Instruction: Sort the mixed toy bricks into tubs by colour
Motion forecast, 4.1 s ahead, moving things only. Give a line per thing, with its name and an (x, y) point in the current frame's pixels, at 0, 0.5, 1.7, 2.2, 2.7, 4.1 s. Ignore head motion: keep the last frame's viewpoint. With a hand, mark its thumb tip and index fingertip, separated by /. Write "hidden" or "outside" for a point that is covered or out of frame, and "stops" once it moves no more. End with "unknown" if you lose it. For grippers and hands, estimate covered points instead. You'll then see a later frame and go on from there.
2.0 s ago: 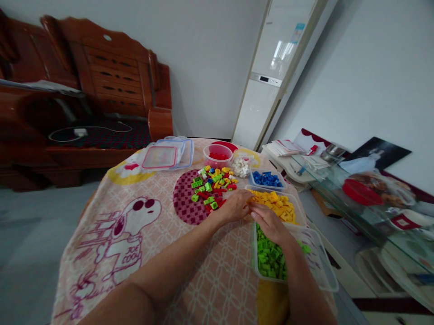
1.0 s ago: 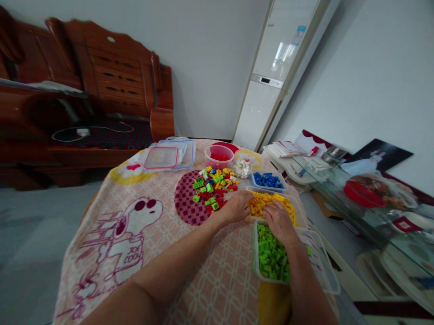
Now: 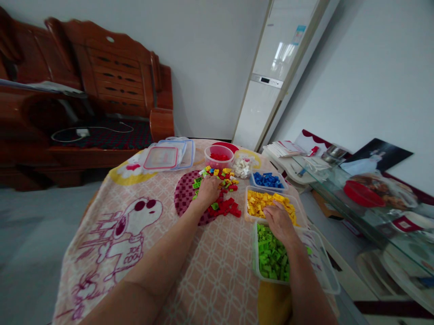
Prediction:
left hand: (218, 189)/(222, 185) (215, 189)/(215, 185) (243, 199)/(249, 197) (233, 194)/(236, 193) (238, 203)/(239, 205) (250, 204)/(257, 204)

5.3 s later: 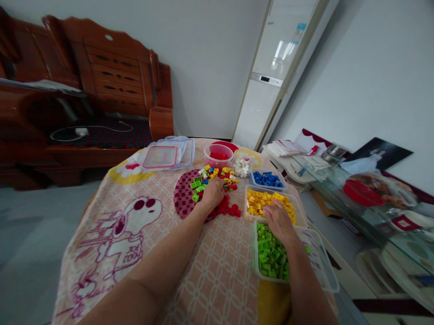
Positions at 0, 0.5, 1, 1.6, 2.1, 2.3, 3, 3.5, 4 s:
left hand: (222, 190)/(226, 186) (220, 189)/(222, 187) (220, 189)/(222, 190) (222, 190)/(225, 191) (255, 208)/(262, 207) (249, 202)/(256, 199) (215, 189)/(219, 190) (232, 191)/(236, 191) (247, 200)/(252, 199)

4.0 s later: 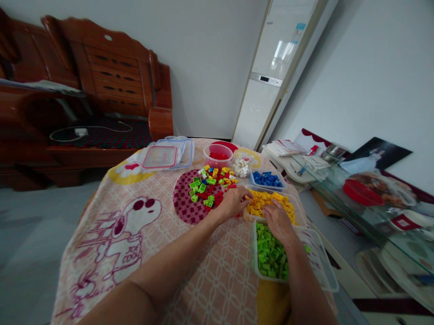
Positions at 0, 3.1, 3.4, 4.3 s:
left hand: (246, 200)/(252, 199) (211, 174)/(214, 165) (207, 175)/(208, 166) unknown

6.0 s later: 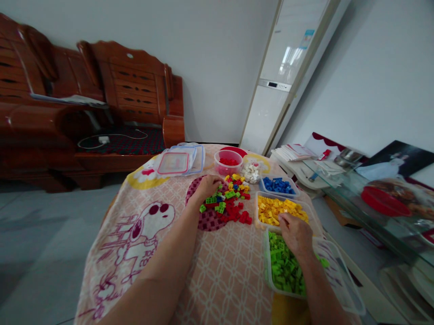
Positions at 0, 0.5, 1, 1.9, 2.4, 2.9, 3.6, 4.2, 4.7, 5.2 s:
clear tub of green bricks: (311, 270) (311, 270) (311, 270) (311, 270) (311, 270) (311, 270) (310, 268) (291, 264) (279, 253) (279, 253)
clear tub of yellow bricks: (283, 212) (283, 212) (283, 212) (283, 212) (283, 212) (283, 212) (291, 216) (300, 219) stops
left hand: (219, 184)/(224, 182) (213, 183)/(215, 181) (222, 187)/(226, 181) (237, 187)/(241, 182) (255, 205)/(260, 198) (239, 189)/(241, 186) (261, 208)/(266, 208) (245, 193)/(250, 189) (215, 200)/(223, 194) (228, 190)/(225, 185)
right hand: (281, 217)/(279, 219) (282, 218)/(279, 218) (282, 218)/(279, 218) (282, 218)/(279, 218) (282, 217)/(278, 218) (275, 234)/(270, 223) (267, 232)/(259, 227) (257, 238)/(246, 221) (287, 219)/(280, 211) (315, 236)/(310, 227)

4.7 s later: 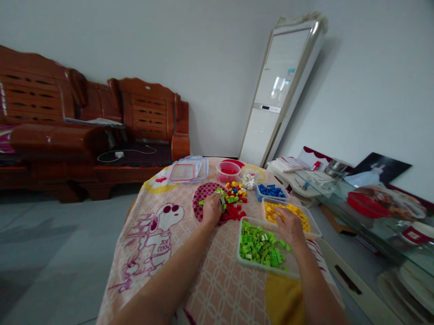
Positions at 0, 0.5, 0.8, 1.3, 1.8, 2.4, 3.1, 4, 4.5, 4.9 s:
handful of green bricks: (220, 193) (222, 198) (223, 201) (224, 205) (235, 210) hidden hidden hidden hidden hidden
left hand: (217, 202)/(224, 198) (228, 194)/(225, 191) (231, 197)/(227, 194) (228, 208)/(228, 205) (241, 214)/(241, 208) (218, 205)/(217, 201) (221, 207)/(219, 197) (250, 227)/(250, 227) (272, 251)/(270, 243) (218, 207)/(219, 204)
right hand: (277, 215)/(271, 210) (302, 231)/(299, 225) (297, 229)/(297, 226) (293, 230)/(291, 225) stops

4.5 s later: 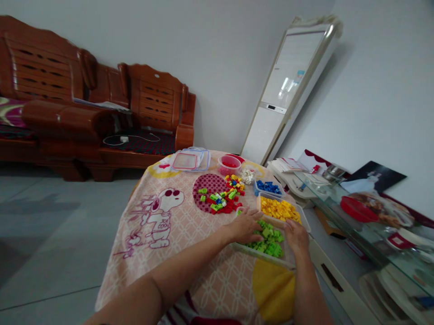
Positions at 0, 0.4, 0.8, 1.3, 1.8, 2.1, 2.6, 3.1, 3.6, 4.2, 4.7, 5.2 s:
long green brick: (203, 191) (203, 191) (203, 191) (203, 191) (203, 191) (203, 191) (203, 191) (203, 191) (203, 191) (203, 191) (209, 195) (216, 198)
left hand: (263, 240)/(262, 233) (216, 197)/(218, 194) (217, 198)/(216, 197) (220, 197)/(220, 198) (222, 202)/(223, 197) (233, 204)/(236, 200) (225, 200)/(229, 197) (208, 199)/(209, 198) (224, 201)/(228, 197) (241, 214)/(246, 212) (208, 196)/(210, 191) (218, 200)/(219, 195)

